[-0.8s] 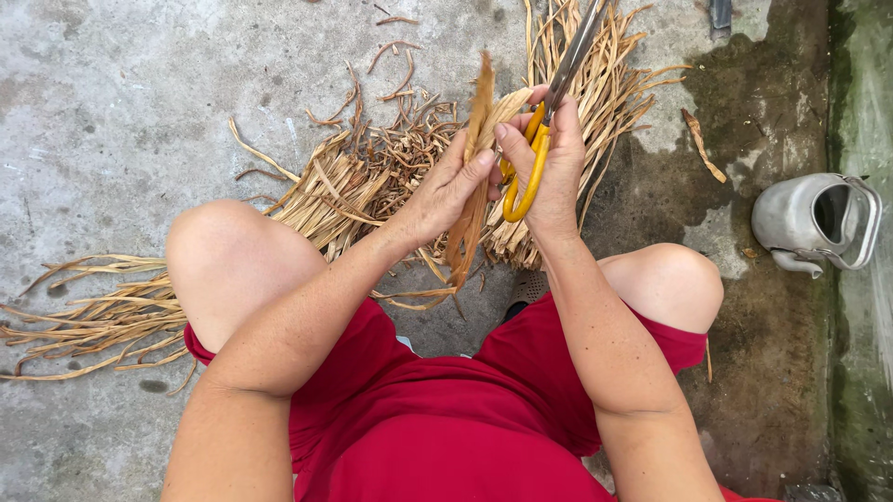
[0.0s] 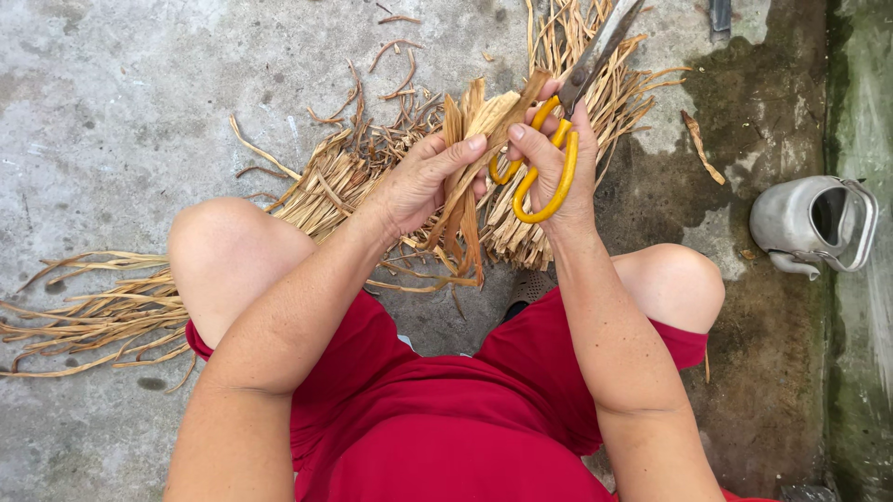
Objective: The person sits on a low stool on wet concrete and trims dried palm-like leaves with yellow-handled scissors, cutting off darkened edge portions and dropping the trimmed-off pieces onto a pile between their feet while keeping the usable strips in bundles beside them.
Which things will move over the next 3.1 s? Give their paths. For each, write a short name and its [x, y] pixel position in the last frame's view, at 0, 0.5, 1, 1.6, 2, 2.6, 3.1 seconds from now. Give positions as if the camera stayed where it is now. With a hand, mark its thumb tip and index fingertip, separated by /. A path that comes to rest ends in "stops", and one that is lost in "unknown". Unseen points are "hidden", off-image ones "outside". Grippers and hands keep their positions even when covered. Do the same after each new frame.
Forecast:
yellow-handled scissors: [561, 117] [535, 133] [512, 155] [502, 136] [490, 143] [628, 174] [511, 299]
bunch of long dried leaves: [467, 160] [420, 135] [387, 127] [397, 112] [452, 124] [540, 154] [417, 141]
left hand: [477, 140]/[490, 146] [456, 115]/[453, 103] [432, 116]/[429, 107] [424, 99]/[424, 72] [475, 110]/[490, 88] [438, 100]/[488, 129] outside
right hand: [518, 130]/[545, 90] [485, 144]/[509, 103] [473, 183]/[488, 142] [457, 168]/[480, 115] [443, 156]/[469, 116] [561, 170]/[636, 129] [488, 280]/[498, 264]

